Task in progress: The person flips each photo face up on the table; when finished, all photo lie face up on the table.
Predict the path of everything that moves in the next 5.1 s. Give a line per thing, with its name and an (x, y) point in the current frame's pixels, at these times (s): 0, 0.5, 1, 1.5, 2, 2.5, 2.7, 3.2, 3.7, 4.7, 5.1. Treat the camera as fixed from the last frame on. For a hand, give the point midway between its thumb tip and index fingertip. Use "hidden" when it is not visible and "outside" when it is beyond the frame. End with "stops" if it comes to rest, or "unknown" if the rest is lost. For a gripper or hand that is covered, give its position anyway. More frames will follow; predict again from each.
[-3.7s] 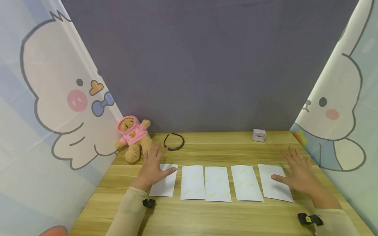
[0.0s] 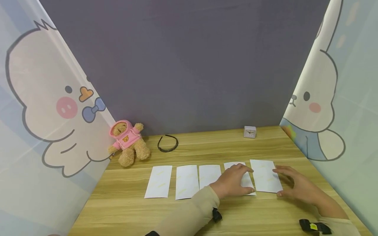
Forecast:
left hand: (257, 184) (261, 187) (262, 191) (263, 193) (265, 193) (265, 194) (265, 193) (268, 188) (265, 181) (264, 174) (264, 173)
right hand: (278, 186) (279, 188) (278, 190) (278, 190) (277, 191) (279, 192) (280, 189) (281, 183) (280, 181) (283, 179) (284, 177)

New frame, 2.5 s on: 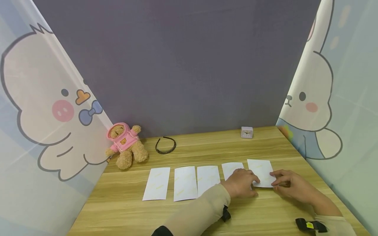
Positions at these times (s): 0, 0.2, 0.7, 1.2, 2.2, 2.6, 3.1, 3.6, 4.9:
pink sunset silhouette photo: (262, 174) (261, 172) (261, 171) (263, 170) (269, 172) (267, 171) (269, 166) stops
left hand: (262, 193) (263, 193) (265, 188) (262, 181) (261, 174) (261, 173) (259, 173) (260, 177) (257, 173)
right hand: (277, 191) (277, 188) (278, 183) (277, 180) (280, 179) (281, 176) (284, 172) (284, 170) (286, 165)

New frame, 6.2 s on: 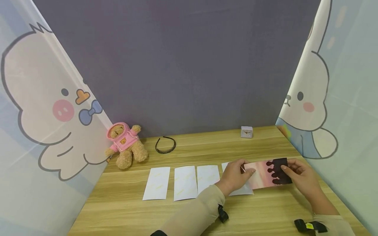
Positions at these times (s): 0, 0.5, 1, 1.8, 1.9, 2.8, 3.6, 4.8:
pink sunset silhouette photo: (268, 173) (269, 171) (267, 169) (265, 174) (265, 174) (266, 160) (266, 165) (267, 175)
left hand: (256, 172) (254, 172) (253, 172) (253, 168) (254, 167) (256, 168) (259, 172) (261, 187)
right hand: (287, 169) (291, 169) (289, 169) (282, 174) (282, 174) (283, 172) (281, 172) (282, 181)

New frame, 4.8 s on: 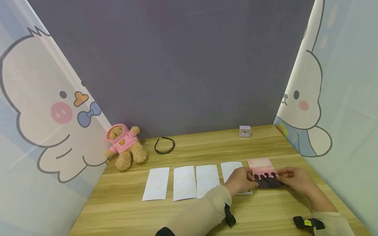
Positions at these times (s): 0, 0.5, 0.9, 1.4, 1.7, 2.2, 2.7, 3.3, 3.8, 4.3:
pink sunset silhouette photo: (265, 173) (265, 175) (263, 175) (264, 164) stops
dark steak dish photo: (232, 168) (232, 168) (232, 168) (232, 168) (232, 168) (232, 168) (232, 168) (236, 176) (235, 174) (234, 170)
left hand: (260, 185) (261, 185) (258, 180) (248, 180) (242, 183) (237, 190) (234, 191) (234, 194) (234, 194) (232, 187)
right hand: (281, 180) (282, 181) (278, 179) (265, 177) (255, 179) (244, 184) (244, 190) (245, 195) (247, 194) (245, 186)

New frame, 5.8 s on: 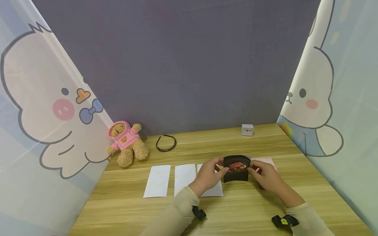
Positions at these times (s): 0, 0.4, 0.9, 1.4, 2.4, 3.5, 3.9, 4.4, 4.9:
right hand: (251, 174) (250, 169) (249, 169) (251, 168) (252, 164) (253, 168) (256, 166) stops

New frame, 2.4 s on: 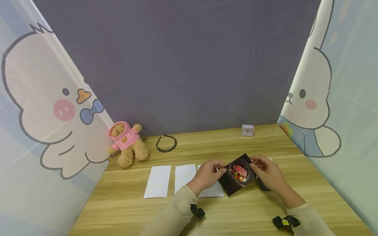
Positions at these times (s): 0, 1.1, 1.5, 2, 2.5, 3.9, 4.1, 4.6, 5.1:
dark steak dish photo: (237, 175) (237, 175) (237, 170) (237, 163) (236, 163) (235, 167) (234, 163) (236, 156) (236, 155)
left hand: (228, 173) (228, 172) (225, 167) (224, 167) (223, 166) (223, 164) (223, 165) (227, 167) (227, 166)

